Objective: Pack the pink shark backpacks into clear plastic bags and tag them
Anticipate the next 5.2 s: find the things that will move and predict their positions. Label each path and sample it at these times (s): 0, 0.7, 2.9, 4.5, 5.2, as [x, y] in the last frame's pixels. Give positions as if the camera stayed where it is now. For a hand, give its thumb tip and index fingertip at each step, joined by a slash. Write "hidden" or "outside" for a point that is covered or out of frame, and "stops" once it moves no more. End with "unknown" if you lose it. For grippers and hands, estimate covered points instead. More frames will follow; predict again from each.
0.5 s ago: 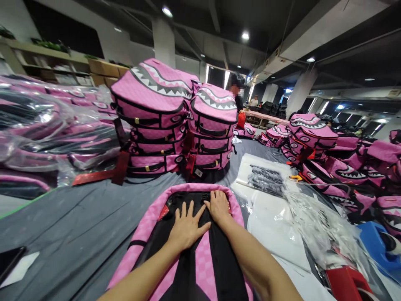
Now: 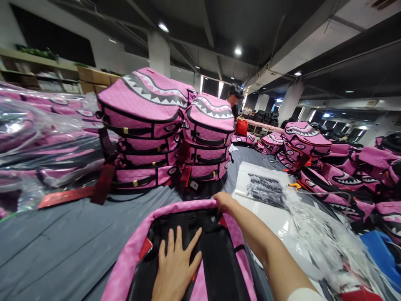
pink shark backpack: [185, 263] [163, 292] [167, 290] [171, 242] [171, 242]
clear plastic bag: hidden hidden hidden [270, 196] [223, 237]
right hand: [218, 211]/[214, 203] outside outside [259, 191]/[261, 191] [183, 273]/[185, 275]

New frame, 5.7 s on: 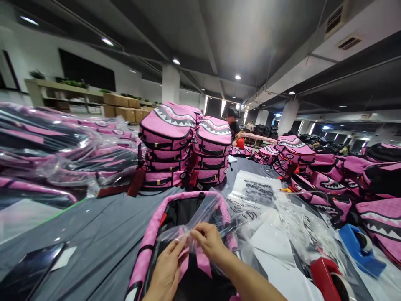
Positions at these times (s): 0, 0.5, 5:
clear plastic bag: [210, 226] [208, 226] [173, 242]
left hand: [187, 238]/[186, 240] [188, 234]/[189, 217] outside
right hand: [192, 229]/[196, 238] [198, 217]/[202, 222] outside

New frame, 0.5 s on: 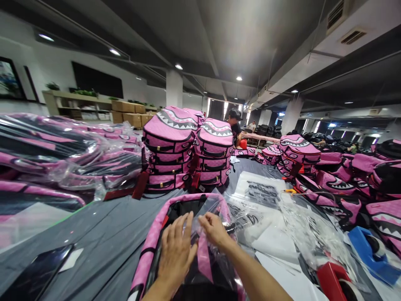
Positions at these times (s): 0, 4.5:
clear plastic bag: [210, 230] [175, 246]
left hand: [190, 237]/[190, 220] outside
right hand: [200, 221]/[204, 225] outside

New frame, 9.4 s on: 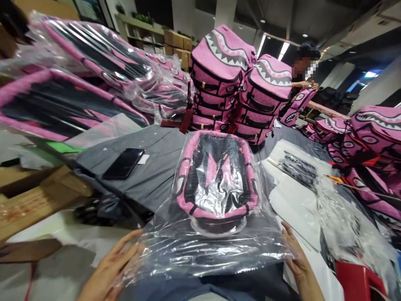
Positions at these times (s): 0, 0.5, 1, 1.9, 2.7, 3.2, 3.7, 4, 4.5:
clear plastic bag: [216, 205] [212, 193] [214, 191] [219, 184] hidden hidden [217, 183] stops
right hand: [282, 232]/[281, 223] [288, 228]/[285, 234] [279, 214]/[277, 217] [277, 209]/[274, 212] outside outside [272, 255]/[268, 254] [228, 214]/[234, 210] [228, 235]/[226, 213]

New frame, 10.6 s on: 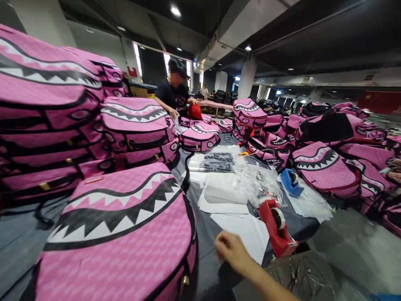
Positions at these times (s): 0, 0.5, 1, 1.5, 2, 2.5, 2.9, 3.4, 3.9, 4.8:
white tissue paper sheet: [241, 234] [240, 235] [240, 235] [241, 237] [208, 255] outside outside outside [159, 299] [157, 298]
right hand: [211, 247]/[214, 254] [239, 230]/[240, 234] [236, 221]/[237, 225] [237, 222]/[243, 227] [208, 264]/[206, 253] outside/[185, 284] [180, 274]/[167, 282] [177, 279]/[158, 287] [197, 252]/[204, 254] [186, 265]/[182, 266]

